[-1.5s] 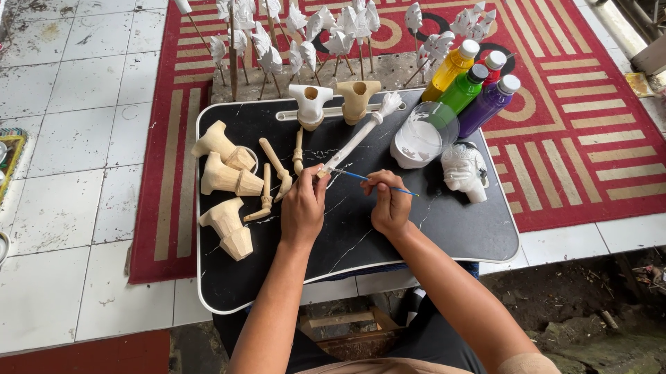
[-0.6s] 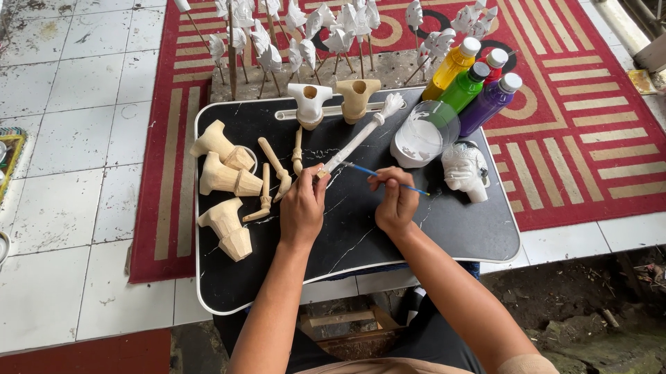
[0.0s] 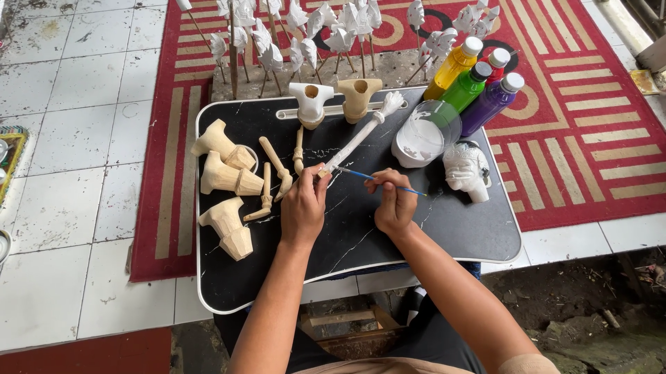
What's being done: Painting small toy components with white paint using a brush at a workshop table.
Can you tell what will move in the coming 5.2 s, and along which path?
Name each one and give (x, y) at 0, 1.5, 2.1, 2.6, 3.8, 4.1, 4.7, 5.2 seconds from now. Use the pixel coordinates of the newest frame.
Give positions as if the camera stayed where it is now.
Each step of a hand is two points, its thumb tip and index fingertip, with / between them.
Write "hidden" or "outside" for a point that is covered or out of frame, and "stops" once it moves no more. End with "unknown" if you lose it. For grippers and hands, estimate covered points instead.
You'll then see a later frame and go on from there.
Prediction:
thin blue paintbrush: (381, 181) (375, 178) (380, 175) (384, 171) (411, 158) (394, 166) (404, 159) (398, 161)
right hand: (391, 182)/(375, 182) (387, 180)/(372, 180) (388, 178)/(373, 176) (395, 172)/(380, 172) (421, 160)/(405, 157) (406, 166)/(389, 167) (411, 161)/(397, 159) (407, 163)/(393, 161)

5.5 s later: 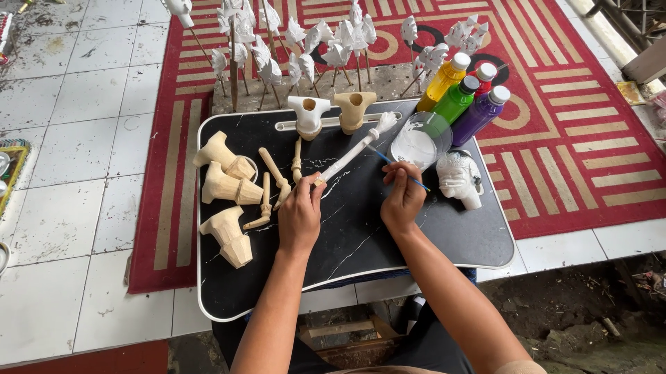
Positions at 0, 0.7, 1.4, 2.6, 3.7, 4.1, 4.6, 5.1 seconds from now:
thin blue paintbrush: (398, 167) (400, 168) (394, 171) (385, 178) (399, 168) (383, 180) (403, 168) (382, 181)
right hand: (404, 168)/(391, 166) (410, 168)/(396, 167) (403, 170)/(389, 171) (395, 177)/(380, 178) (408, 169)/(394, 169) (389, 180)/(374, 182) (410, 170)/(396, 168) (391, 180)/(376, 182)

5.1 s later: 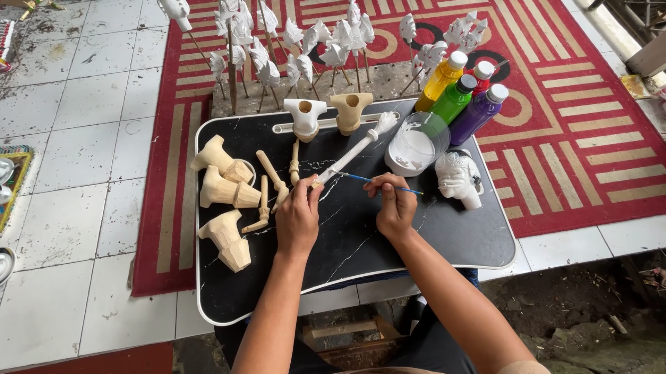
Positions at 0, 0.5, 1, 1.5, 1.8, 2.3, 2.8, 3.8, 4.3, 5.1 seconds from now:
thin blue paintbrush: (379, 183) (399, 169) (378, 179) (386, 175) (388, 182) (398, 172) (377, 184) (375, 184) (378, 180) (398, 170)
right hand: (389, 182)/(373, 184) (405, 170)/(391, 170) (388, 178)/(374, 180) (392, 176)/(379, 176) (397, 182)/(381, 181) (405, 175)/(391, 173) (387, 184)/(371, 184) (385, 185)/(371, 186) (387, 180)/(373, 181) (407, 171)/(392, 169)

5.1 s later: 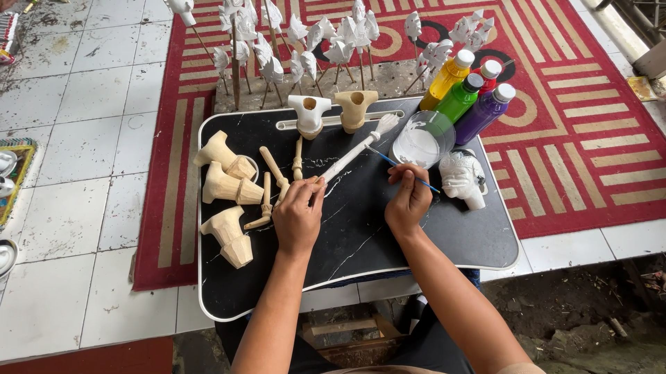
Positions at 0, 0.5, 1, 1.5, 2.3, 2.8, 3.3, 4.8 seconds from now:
white-painted wooden puppet arm: (359, 149) (359, 149) (358, 150) (374, 146) (357, 150) stops
thin blue paintbrush: (403, 169) (382, 182) (392, 173) (406, 175) (384, 178) (400, 169) (382, 181) (402, 170)
right hand: (411, 170)/(396, 168) (390, 180)/(375, 182) (399, 171)/(385, 173) (419, 173)/(402, 175) (392, 177)/(377, 180) (409, 169)/(394, 168) (391, 180)/(376, 183) (411, 170)/(395, 170)

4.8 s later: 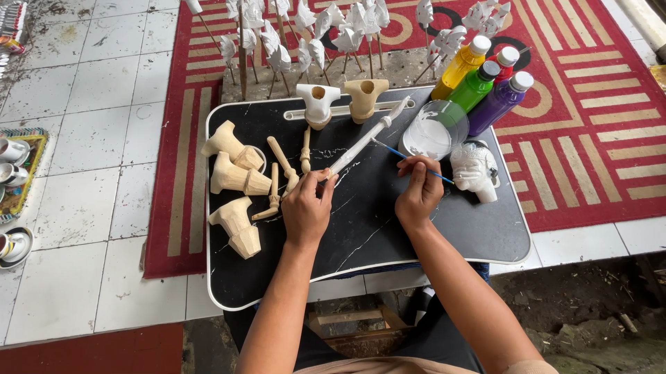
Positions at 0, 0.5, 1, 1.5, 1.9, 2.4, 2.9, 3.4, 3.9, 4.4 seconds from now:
thin blue paintbrush: (414, 162) (408, 165) (395, 175) (417, 157) (397, 174) (413, 160) (407, 163) (418, 163) (470, 141) (472, 127)
right hand: (424, 162)/(408, 162) (417, 165)/(401, 164) (404, 171)/(388, 176) (427, 160)/(412, 158) (407, 171)/(390, 175) (421, 161)/(406, 161) (416, 161)/(401, 163) (432, 162)/(413, 163) (485, 138)/(463, 140) (481, 118)/(462, 127)

